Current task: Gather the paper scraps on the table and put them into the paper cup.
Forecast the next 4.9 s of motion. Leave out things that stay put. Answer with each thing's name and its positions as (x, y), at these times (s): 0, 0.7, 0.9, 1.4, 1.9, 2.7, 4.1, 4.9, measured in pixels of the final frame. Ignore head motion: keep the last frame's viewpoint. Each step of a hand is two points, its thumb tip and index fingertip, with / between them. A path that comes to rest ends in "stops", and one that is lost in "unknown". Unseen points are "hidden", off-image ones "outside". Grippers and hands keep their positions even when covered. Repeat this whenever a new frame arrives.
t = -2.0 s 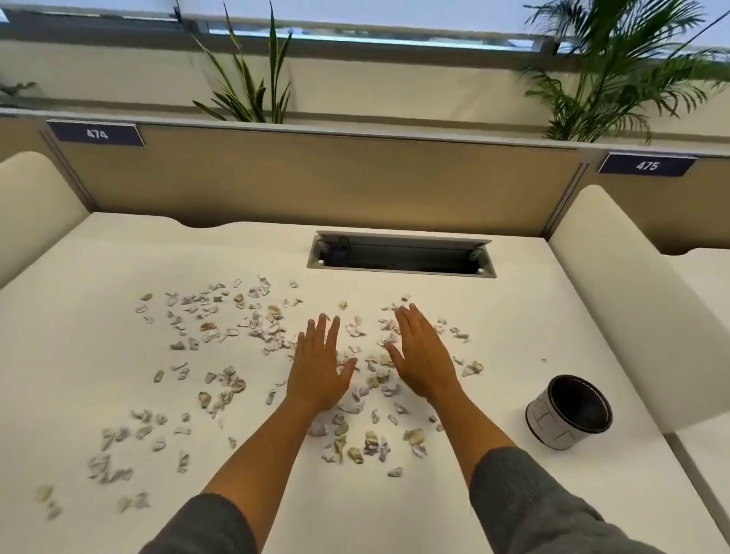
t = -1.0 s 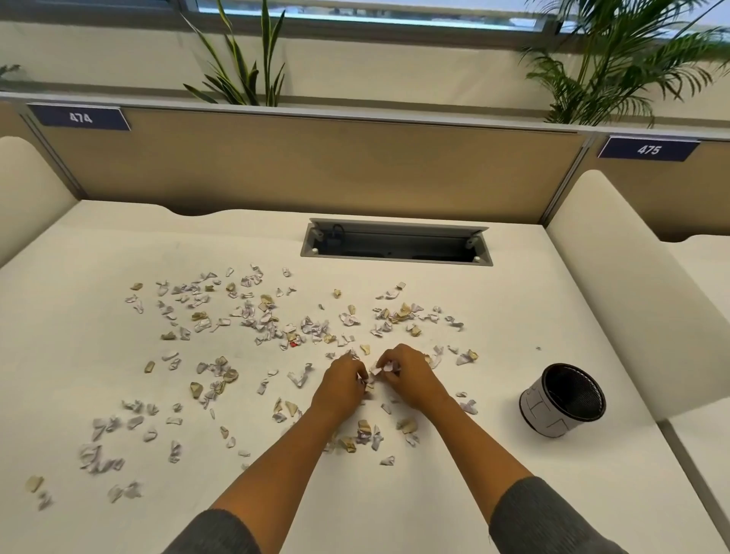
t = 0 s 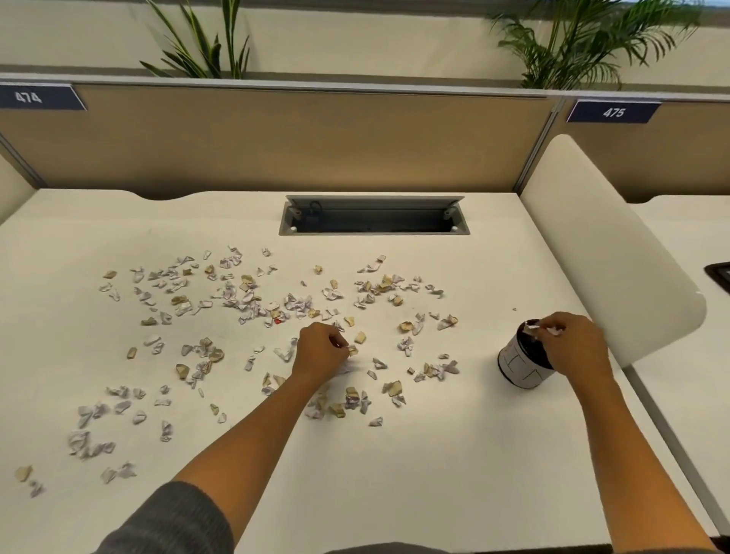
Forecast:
bunch of crumpled paper scraps: (340, 340) (412, 342) (434, 361) (544, 336) hidden hidden hidden hidden
bunch of crumpled paper scraps: hidden hidden hidden (437, 369) (437, 369) (420, 367) (570, 346) (540, 336)
left hand: (341, 353)/(347, 352) (408, 347)/(415, 345) (425, 361)/(436, 350) (405, 389)/(410, 357) (385, 387)/(389, 391) (373, 367)/(380, 364) (548, 331)/(546, 324) (451, 335)/(454, 323)
right hand: (539, 330)/(538, 329) (434, 337)/(416, 335) (427, 343)/(409, 335) (546, 321)/(532, 312) (533, 320)/(518, 316) (420, 367)/(419, 365) (572, 339)/(567, 330) (544, 326)/(537, 316)

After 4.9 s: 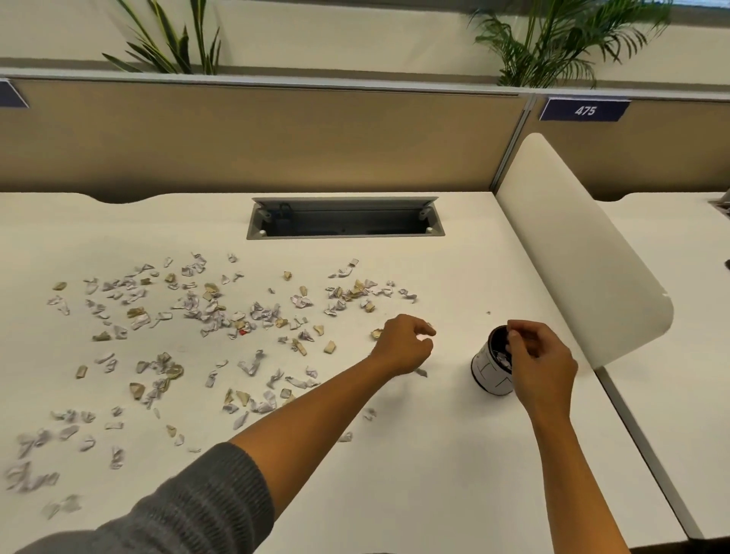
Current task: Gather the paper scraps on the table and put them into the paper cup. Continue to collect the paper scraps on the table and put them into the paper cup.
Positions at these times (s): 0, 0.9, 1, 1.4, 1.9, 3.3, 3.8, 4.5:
left hand: (421, 344)/(425, 331) (356, 363)/(365, 364) (352, 362)/(360, 365) (346, 366)/(350, 370) (349, 365)/(354, 365) (425, 356)/(433, 354) (506, 352)/(524, 342) (362, 371)/(386, 344)
right hand: (514, 334)/(507, 324) (423, 338)/(430, 317) (415, 336)/(431, 314) (424, 307)/(463, 299) (422, 299)/(453, 299) (511, 339)/(503, 334) (543, 353)/(529, 326) (428, 368)/(416, 352)

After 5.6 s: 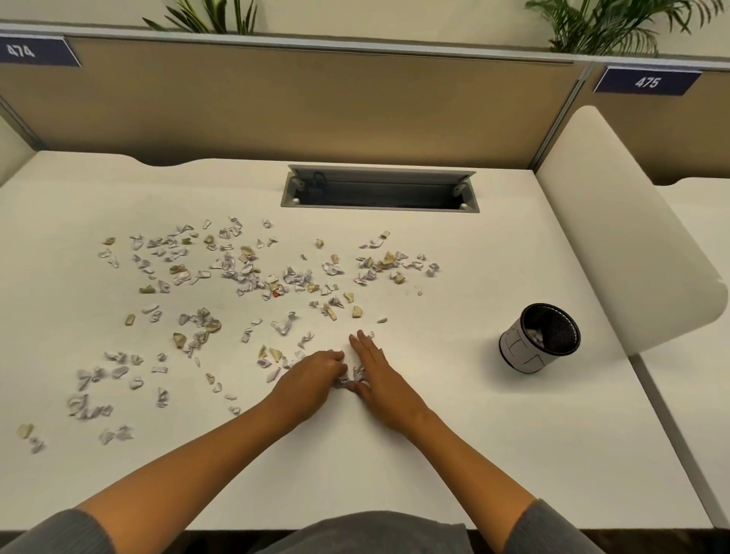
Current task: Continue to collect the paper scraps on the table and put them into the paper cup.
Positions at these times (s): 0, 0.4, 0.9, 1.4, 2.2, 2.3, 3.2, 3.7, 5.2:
bunch of crumpled paper scraps: hidden hidden (387, 315) (343, 333) (381, 366) (406, 346) (554, 324) hidden hidden
left hand: (328, 374)/(337, 379) (336, 371)/(337, 371) (324, 372)/(330, 380) (310, 348)/(318, 346) (340, 343)/(344, 341) (348, 341)/(354, 340) (508, 323)/(515, 323) (536, 316)/(555, 312) (327, 418)/(336, 359)
right hand: (348, 378)/(350, 340) (367, 376)/(357, 371) (391, 315)/(383, 312) (342, 336)/(335, 337) (372, 371)/(371, 368) (391, 353)/(390, 352) (556, 314)/(553, 308) (572, 313)/(569, 303) (359, 408)/(368, 382)

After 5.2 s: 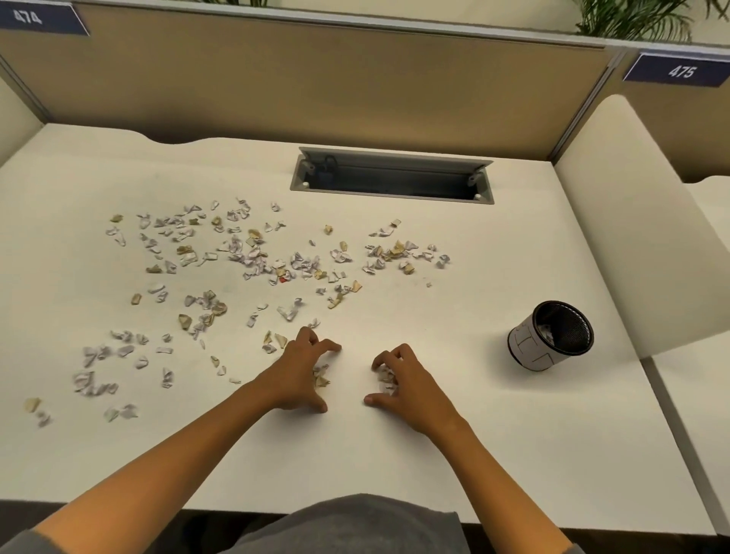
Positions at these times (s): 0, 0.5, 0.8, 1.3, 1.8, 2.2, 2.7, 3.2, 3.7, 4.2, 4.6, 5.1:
handful of crumpled paper scraps: (321, 376) (329, 371) (329, 353) (306, 325) (282, 330) (257, 334) (264, 340) (278, 345) (311, 349) (301, 344) (283, 342) (287, 339)
left hand: (331, 406)/(341, 348) (333, 383)/(336, 379) (335, 350)/(336, 341) (309, 316)/(322, 312) (283, 308)/(282, 316) (259, 312)/(259, 320) (266, 317)/(268, 326) (283, 325)/(284, 332) (311, 328)/(326, 332) (305, 332)/(315, 331) (289, 329)/(296, 327) (290, 326)/(299, 326)
right hand: (364, 398)/(373, 372) (363, 386)/(360, 381) (365, 369)/(363, 367) (312, 318)/(313, 313) (351, 299)/(351, 284) (325, 323)/(320, 306) (309, 404)/(297, 362) (339, 363)/(329, 360) (333, 325)/(328, 321) (346, 339)/(346, 325) (310, 365)/(331, 342) (349, 342)/(349, 343)

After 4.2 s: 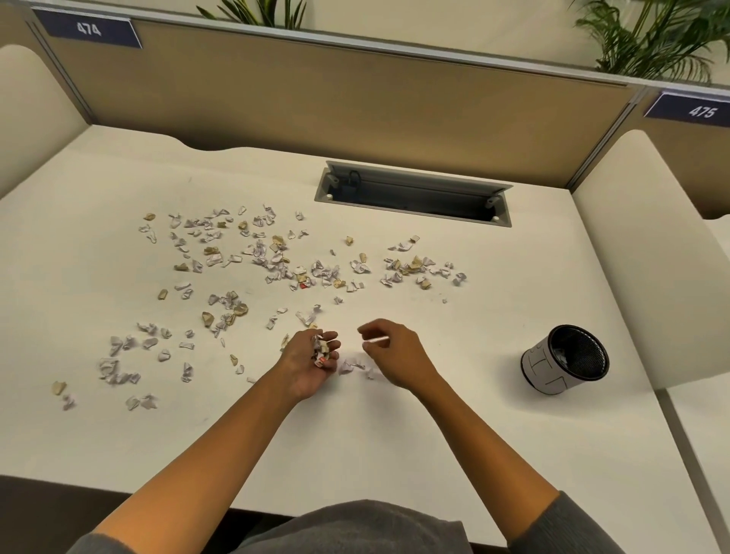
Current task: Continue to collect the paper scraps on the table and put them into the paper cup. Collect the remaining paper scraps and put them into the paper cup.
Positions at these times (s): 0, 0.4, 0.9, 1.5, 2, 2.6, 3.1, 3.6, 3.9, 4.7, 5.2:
handful of crumpled paper scraps: (319, 350) (302, 346) (306, 343) (374, 342) (397, 354) (478, 349) (600, 339) hidden hidden hidden hidden
left hand: (324, 338)/(334, 338) (309, 334)/(316, 332) (310, 331)/(319, 332) (364, 310)/(379, 317) (371, 295)/(413, 312) (385, 373)/(382, 327) (382, 377)/(382, 326) (378, 375)/(381, 327) (380, 366)/(380, 327) (391, 314)/(389, 286) (402, 284)/(411, 253)
right hand: (363, 348)/(364, 334) (327, 370)/(347, 350) (365, 351)/(365, 352) (392, 336)/(394, 344) (399, 334)/(399, 329) (487, 329)/(487, 322) (609, 320)/(604, 313) (597, 316)/(576, 306) (529, 292)/(512, 291) (417, 288)/(454, 262) (408, 282)/(429, 251)

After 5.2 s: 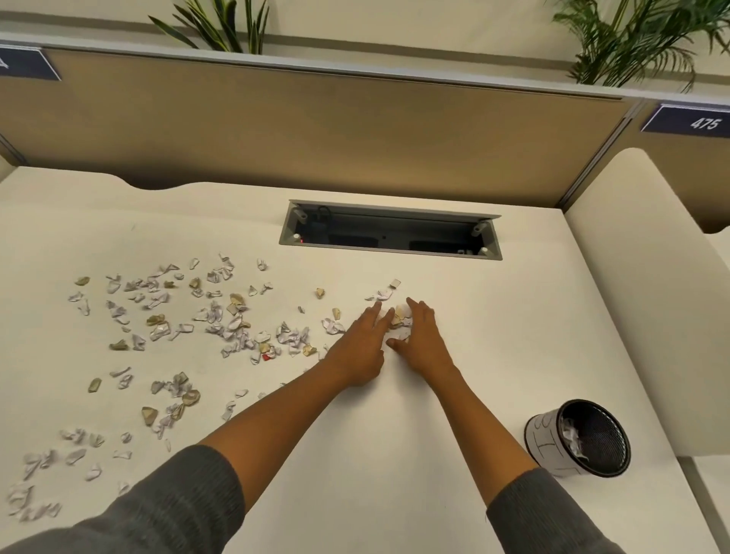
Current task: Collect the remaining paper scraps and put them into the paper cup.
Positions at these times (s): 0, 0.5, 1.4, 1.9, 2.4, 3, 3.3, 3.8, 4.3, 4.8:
bunch of crumpled paper scraps: (398, 320) (393, 344) (455, 375) (600, 424) (576, 441) stops
left hand: (381, 346)/(389, 307) (362, 366)/(378, 334) (354, 377)/(360, 378) (383, 398)/(386, 390) (515, 434)/(518, 427) (595, 428)/(614, 429) (577, 403)/(606, 408) (397, 382)/(407, 360) (352, 391)/(379, 369) (342, 393)/(351, 394)
right hand: (388, 340)/(411, 300) (407, 353)/(401, 336) (459, 378)/(454, 370) (602, 426)/(593, 416) (624, 446)/(609, 423) (633, 451)/(631, 432) (637, 439)/(633, 423) (620, 418)/(619, 403) (498, 371)/(486, 361) (375, 372)/(399, 342)

